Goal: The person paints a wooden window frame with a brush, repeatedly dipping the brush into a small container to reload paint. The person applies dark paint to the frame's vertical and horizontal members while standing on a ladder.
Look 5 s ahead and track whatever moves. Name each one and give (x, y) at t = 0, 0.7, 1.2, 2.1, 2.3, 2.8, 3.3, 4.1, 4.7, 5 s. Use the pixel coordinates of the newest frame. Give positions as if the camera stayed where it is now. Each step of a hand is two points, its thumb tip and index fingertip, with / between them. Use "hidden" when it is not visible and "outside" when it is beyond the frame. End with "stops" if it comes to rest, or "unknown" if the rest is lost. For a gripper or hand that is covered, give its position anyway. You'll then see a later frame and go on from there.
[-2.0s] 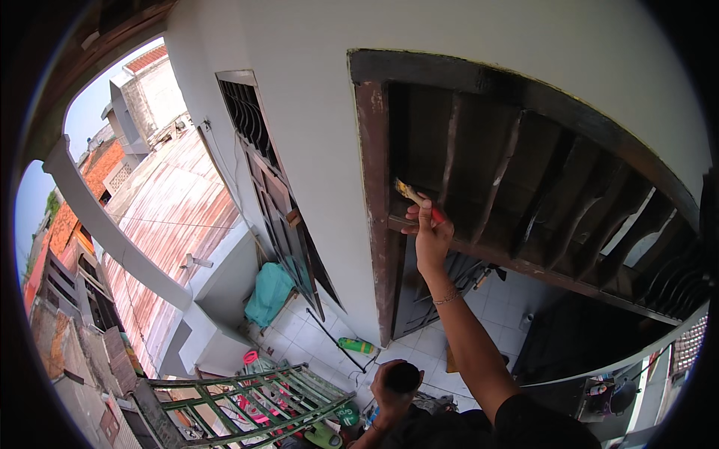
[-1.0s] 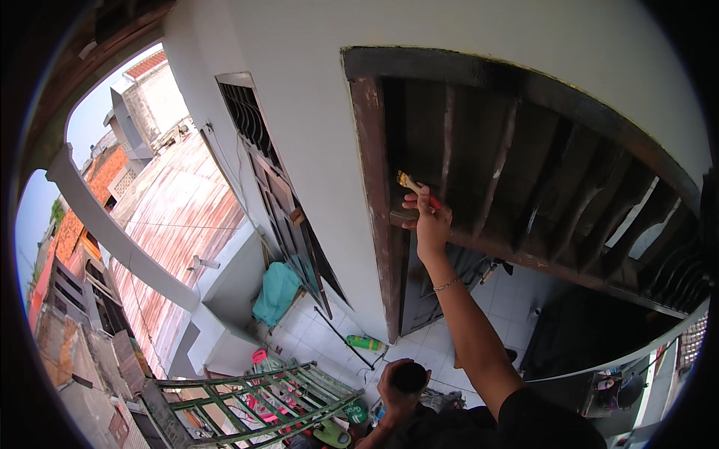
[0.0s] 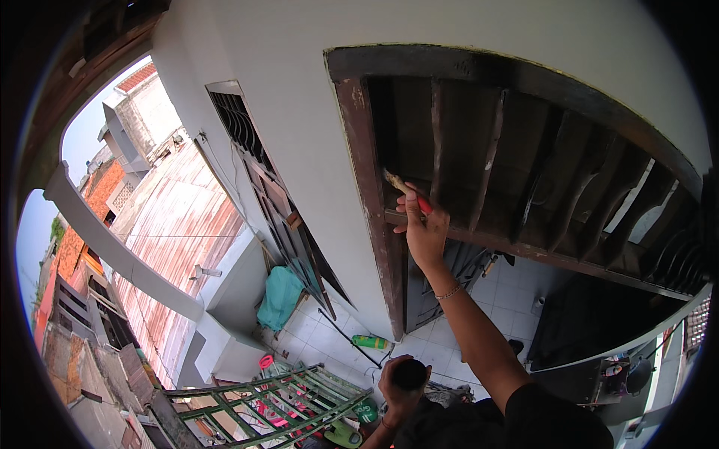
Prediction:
paintbrush with red-tipped handle: (403, 189) (419, 182) (427, 191) (420, 187) (401, 195) (410, 179) (406, 183) (410, 189) (411, 191) (446, 265)
right hand: (407, 188)/(405, 179) (422, 184)/(415, 178) (441, 189)/(434, 193) (421, 188)/(414, 190) (405, 194)/(398, 196) (410, 181)/(402, 182) (413, 183)/(409, 179) (414, 192)/(409, 187) (413, 197)/(406, 195) (466, 264)/(453, 268)

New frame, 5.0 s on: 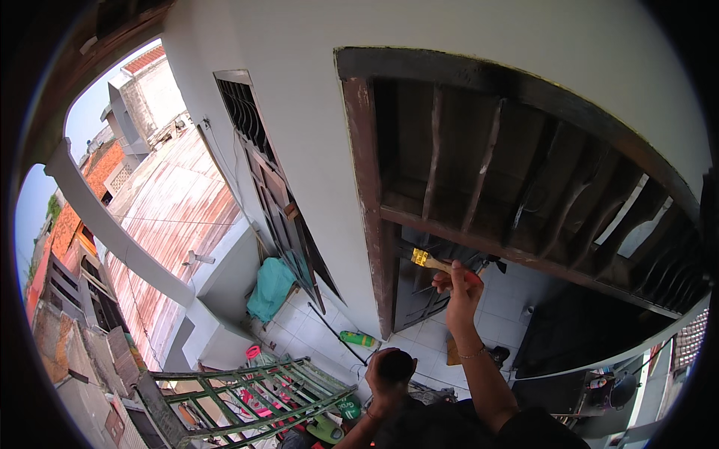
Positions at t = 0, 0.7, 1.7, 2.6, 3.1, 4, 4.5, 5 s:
paintbrush with red-tipped handle: (435, 264) (556, 359) (572, 368) (582, 362) (586, 364) (567, 350) (517, 329) (436, 227)
small dark paint container: (394, 367) (492, 361) (537, 365) (541, 360) (539, 357) (518, 352) (471, 340) (394, 335)
left hand: (414, 362)/(394, 351) (504, 364)/(497, 347) (539, 368)/(542, 348) (544, 367)/(544, 345) (540, 368)/(540, 344) (519, 362)/(516, 339) (477, 349)/(465, 328) (414, 331)/(391, 324)
right hand: (455, 264)/(441, 267) (577, 358)/(570, 353) (563, 366)/(569, 364) (575, 361)/(578, 358) (587, 363)/(587, 361) (582, 339)/(574, 342) (530, 318)/(524, 324) (451, 238)/(441, 230)

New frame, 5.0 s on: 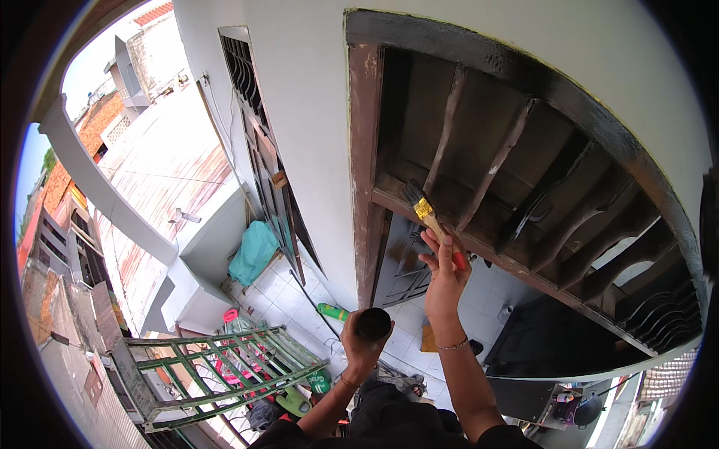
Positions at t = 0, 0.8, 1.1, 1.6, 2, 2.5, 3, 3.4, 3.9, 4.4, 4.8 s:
paintbrush with red-tipped handle: (433, 222) (409, 184) (401, 177) (401, 186) (406, 186) (409, 172) (408, 176) (409, 178) (415, 174) (397, 178) (398, 180)
small dark paint container: (372, 326) (356, 343) (355, 343) (355, 347) (358, 348) (359, 349) (359, 352) (363, 355) stops
left hand: (392, 325)/(370, 314) (378, 340)/(355, 330) (378, 340)/(355, 329) (379, 345)/(356, 332) (380, 346)/(357, 334) (381, 347)/(359, 335) (381, 350)/(359, 338) stops
right hand: (447, 238)/(437, 227) (399, 184)/(403, 176) (397, 176)/(397, 170) (399, 184)/(401, 177) (400, 181)/(401, 173) (402, 167)/(403, 162) (403, 170)/(405, 163) (402, 170)/(405, 161) (407, 174)/(408, 165) (397, 177)/(398, 169) (401, 180)/(401, 171)

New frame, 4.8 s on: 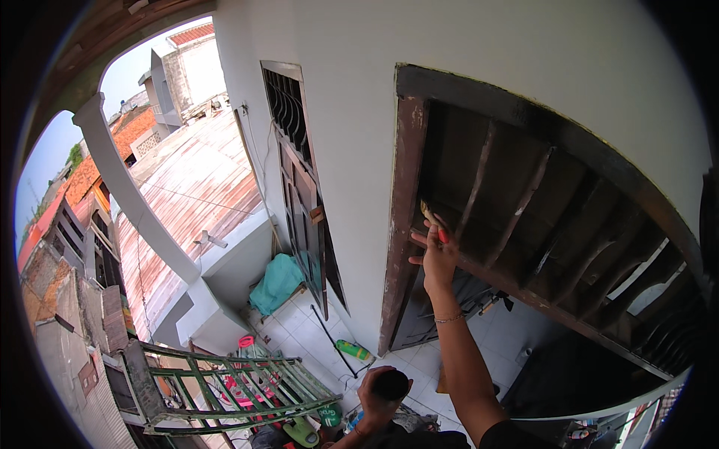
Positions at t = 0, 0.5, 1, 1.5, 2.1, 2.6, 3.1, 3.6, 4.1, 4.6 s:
paintbrush with red-tipped handle: (433, 220) (451, 215) (423, 230) (441, 226) (435, 235) (438, 225) (430, 238) (427, 231) (437, 229) (421, 234)
right hand: (436, 220)/(435, 212) (440, 217)/(442, 208) (426, 231)/(423, 224) (439, 229)/(434, 222) (436, 235)/(431, 230) (435, 229)/(429, 226) (429, 244)/(429, 232) (424, 239)/(425, 227) (430, 236)/(431, 225) (424, 240)/(427, 225)

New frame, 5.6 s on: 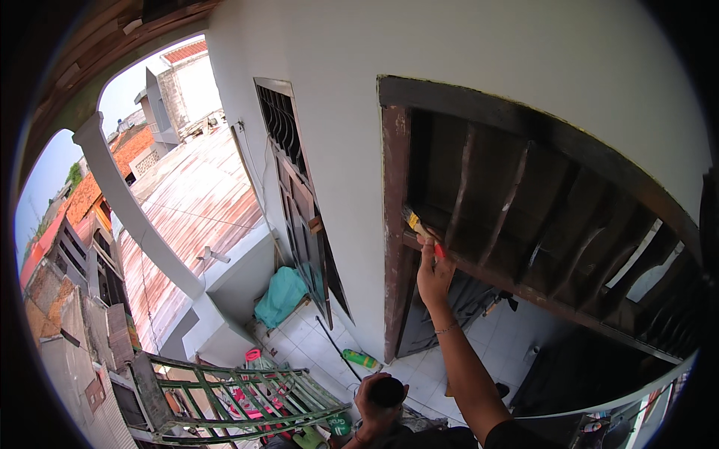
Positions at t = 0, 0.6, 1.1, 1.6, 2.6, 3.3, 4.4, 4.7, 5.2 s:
paintbrush with red-tipped handle: (421, 230) (426, 226) (436, 226) (436, 219) (442, 218) (430, 225) (427, 230) (427, 229) (437, 228)
right hand: (427, 236)/(427, 226) (426, 230)/(426, 222) (432, 226)/(435, 216) (429, 216)/(433, 208) (433, 216)/(435, 210) (428, 223)/(426, 215) (430, 227)/(427, 222) (431, 229)/(428, 223) (437, 228)/(435, 221)

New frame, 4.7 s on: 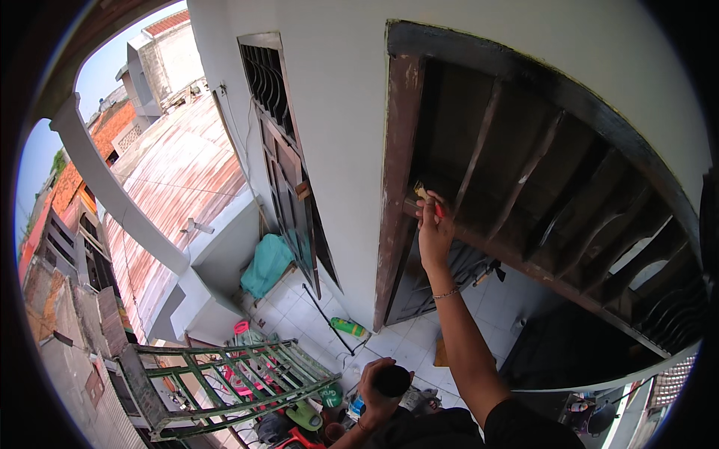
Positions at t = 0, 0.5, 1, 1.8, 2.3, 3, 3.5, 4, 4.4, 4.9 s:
paintbrush with red-tipped handle: (428, 199) (439, 198) (433, 196) (424, 213) (431, 214) (432, 211) (407, 224) (423, 265) (459, 316) (438, 219)
left hand: (412, 374)/(391, 362) (413, 375)/(392, 363) (418, 375)/(396, 363) (418, 374)/(397, 362) (416, 377)/(396, 364) (415, 374)/(395, 361) (415, 371)/(394, 357) (415, 370)/(395, 357) (416, 373)/(397, 362) (425, 373)/(407, 360)
right hand: (433, 199)/(429, 192) (440, 198)/(436, 190) (433, 197)/(428, 191) (433, 214)/(427, 207) (434, 218)/(427, 210) (428, 220)/(427, 210) (413, 230)/(412, 218) (429, 274)/(426, 263) (462, 319)/(458, 315) (437, 221)/(438, 213)

